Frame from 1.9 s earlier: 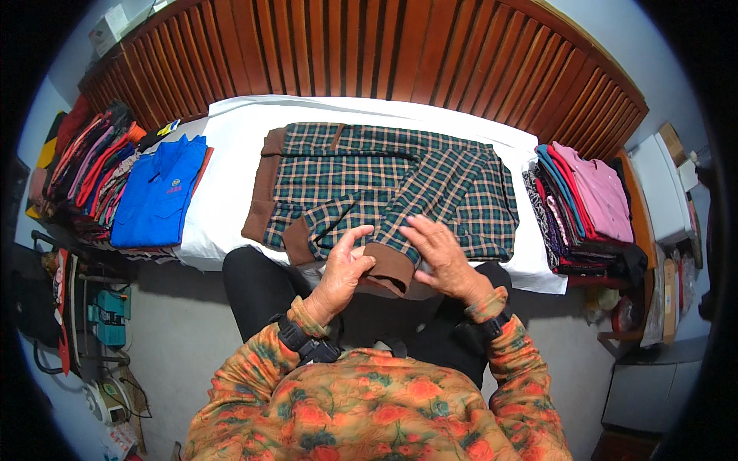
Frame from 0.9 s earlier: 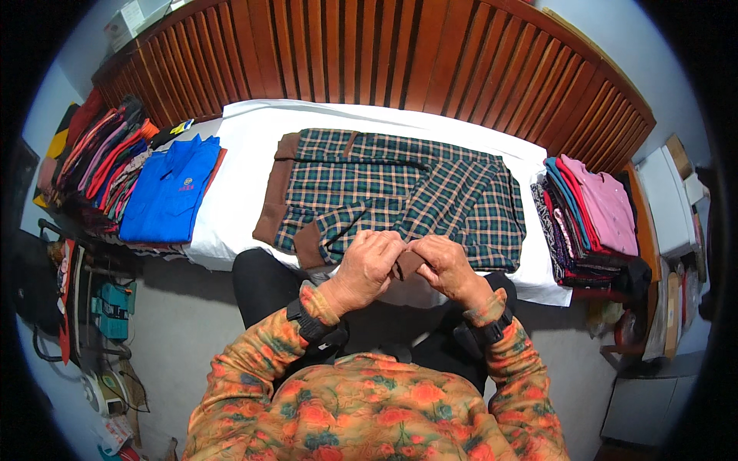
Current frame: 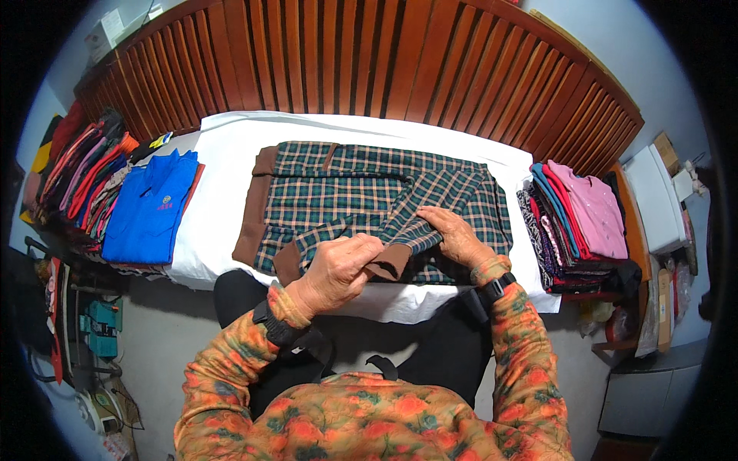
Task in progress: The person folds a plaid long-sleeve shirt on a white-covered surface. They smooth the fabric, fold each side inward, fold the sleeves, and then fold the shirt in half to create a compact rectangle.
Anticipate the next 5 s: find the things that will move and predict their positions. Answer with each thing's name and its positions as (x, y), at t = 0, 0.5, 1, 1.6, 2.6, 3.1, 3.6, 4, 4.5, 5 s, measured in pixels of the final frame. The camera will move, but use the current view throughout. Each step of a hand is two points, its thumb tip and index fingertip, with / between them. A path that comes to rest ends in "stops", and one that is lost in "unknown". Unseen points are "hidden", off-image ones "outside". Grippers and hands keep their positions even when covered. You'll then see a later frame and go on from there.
left hand: (366, 265)/(383, 248) (321, 173)/(334, 170) (301, 153)/(301, 159) (301, 151)/(292, 159) (329, 177)/(322, 152) (362, 177)/(361, 152) (380, 200)/(377, 171) stops
right hand: (443, 237)/(420, 213) (459, 204)/(454, 195) (452, 164)/(460, 165) (452, 162)/(459, 168) (471, 161)/(477, 164) (451, 185)/(456, 168) (453, 180)/(459, 164) (476, 172)/(477, 168) (476, 167)/(480, 168) (476, 163)/(479, 167)

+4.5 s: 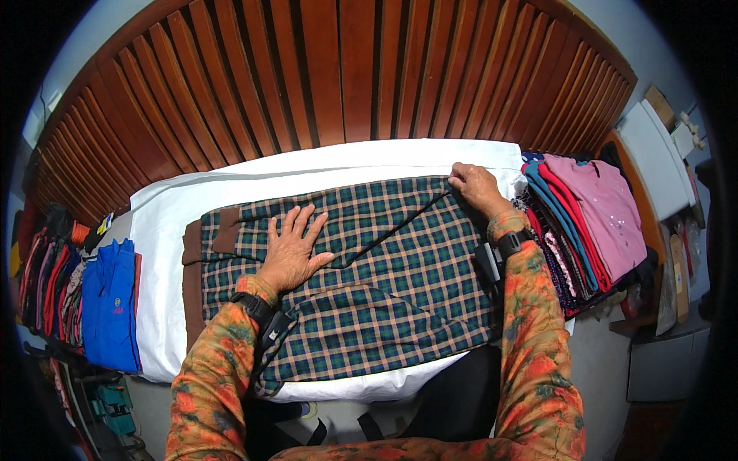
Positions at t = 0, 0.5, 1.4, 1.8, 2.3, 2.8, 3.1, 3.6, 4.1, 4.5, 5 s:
green plaid long-sleeve shirt with brown cuffs: (346, 273) (346, 273) (332, 280) (323, 279) (323, 279) (323, 279) (323, 279) (323, 279) (322, 279) (311, 299) (316, 298)
right hand: (451, 179)/(456, 179) (450, 174)/(455, 177) (429, 207)/(445, 176) (399, 207)/(403, 174) (379, 225)/(388, 187) (355, 263)/(349, 229) (356, 265)/(352, 233) (380, 297)/(380, 266) (386, 323)/(378, 298) (352, 377)/(310, 355) (373, 423)/(366, 421)

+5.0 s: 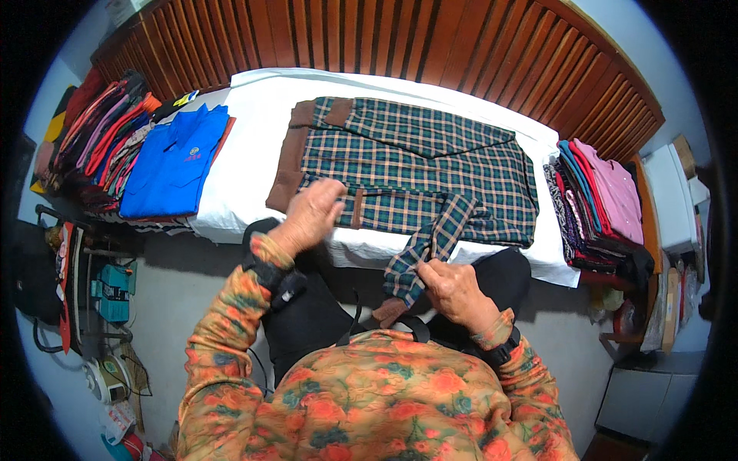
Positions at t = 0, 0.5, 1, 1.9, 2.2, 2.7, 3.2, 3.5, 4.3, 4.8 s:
green plaid long-sleeve shirt with brown cuffs: (407, 171) (406, 171) (405, 169) (405, 169) (405, 170) (411, 169) (407, 185) (406, 190) (408, 176) (409, 170)
left hand: (341, 208)/(342, 194) (304, 191)/(303, 162) (304, 191)/(296, 179) (303, 185)/(297, 181) (303, 185)/(298, 181) (297, 184)/(292, 178) (271, 237)/(277, 227) (274, 244)/(278, 232) (277, 205)/(275, 196) (291, 177)/(287, 174)
right hand: (428, 284)/(426, 275) (505, 283)/(502, 259) (516, 277)/(522, 253) (519, 279)/(519, 253) (517, 281)/(520, 254) (531, 286)/(533, 265) (538, 325)/(537, 322) (537, 341)/(533, 337) (598, 271)/(592, 242) (560, 167)/(549, 164)

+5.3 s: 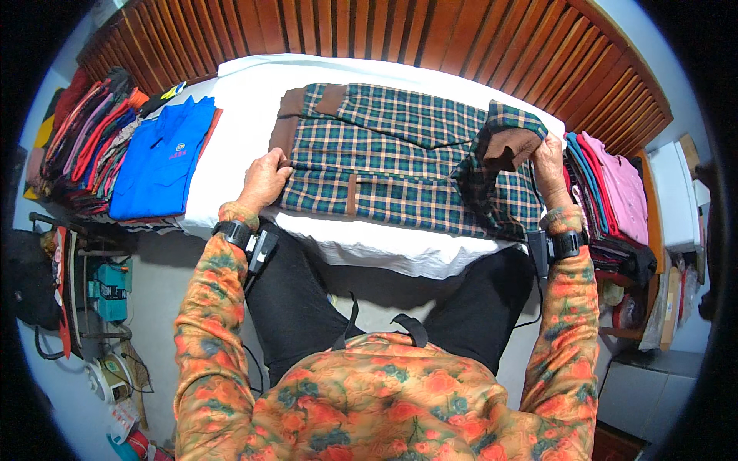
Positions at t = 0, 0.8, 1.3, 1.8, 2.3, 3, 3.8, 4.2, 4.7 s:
left hand: (288, 168)/(280, 164) (359, 207)/(361, 178) (353, 205)/(342, 169) (326, 197)/(304, 165) (357, 201)/(349, 168) (451, 144)/(428, 118) (379, 67)/(380, 73) (368, 106)/(356, 76) (412, 128)/(422, 121)
right hand: (529, 128)/(518, 132) (431, 204)/(422, 175) (394, 218)/(397, 185) (399, 220)/(404, 185) (496, 224)/(501, 203) (510, 221)/(513, 223) (512, 219)/(515, 225) (514, 219)/(517, 226) (513, 222)/(511, 222)

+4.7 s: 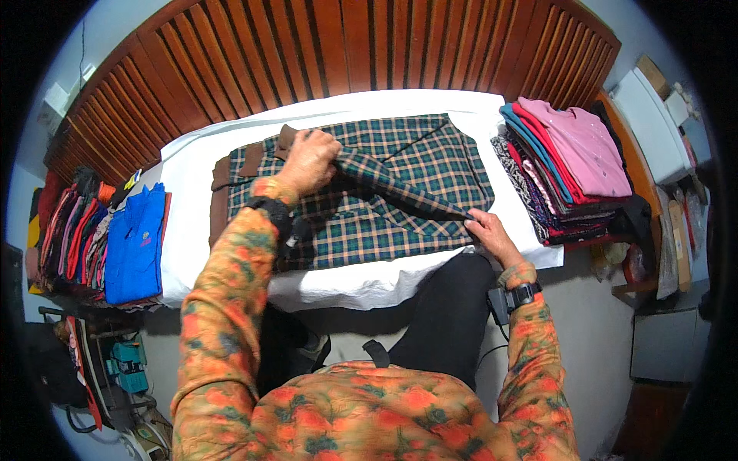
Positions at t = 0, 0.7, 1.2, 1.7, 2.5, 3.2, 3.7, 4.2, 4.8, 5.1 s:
left hand: (327, 165)/(335, 154) (312, 123)/(315, 120) (334, 150)/(346, 132) (382, 239)/(379, 204) (382, 238)/(372, 201) (381, 238)/(371, 202) (379, 238)/(371, 202) (383, 237)/(371, 201) (384, 237)/(376, 204) (387, 239)/(386, 209)
right hand: (465, 223)/(465, 223) (467, 209)/(472, 212) (468, 208)/(473, 209) (464, 200)/(473, 206) (489, 198)/(492, 201) (469, 214)/(480, 215) (469, 227)/(470, 221) (462, 222)/(463, 213) (423, 221)/(422, 201) (410, 213)/(399, 199)

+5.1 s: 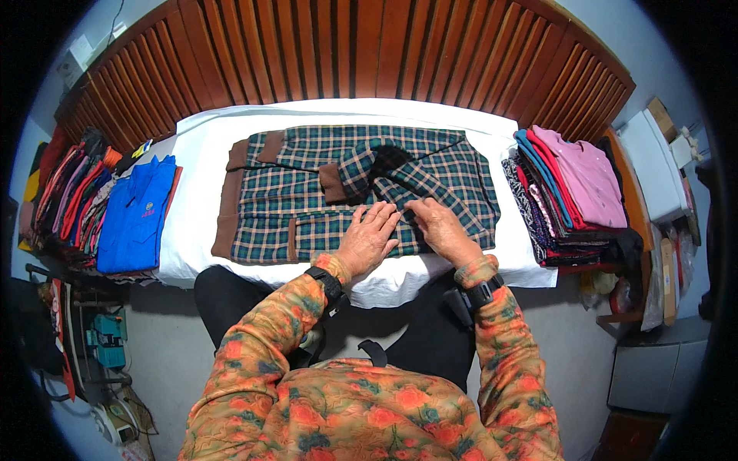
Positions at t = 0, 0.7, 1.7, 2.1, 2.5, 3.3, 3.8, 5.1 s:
left hand: (395, 242)/(397, 213) (384, 230)/(382, 199) (304, 143)/(295, 147) (315, 145)/(314, 137) (311, 184)/(312, 177) (294, 160)/(284, 159) (308, 165)/(298, 174) (309, 124)/(311, 117)

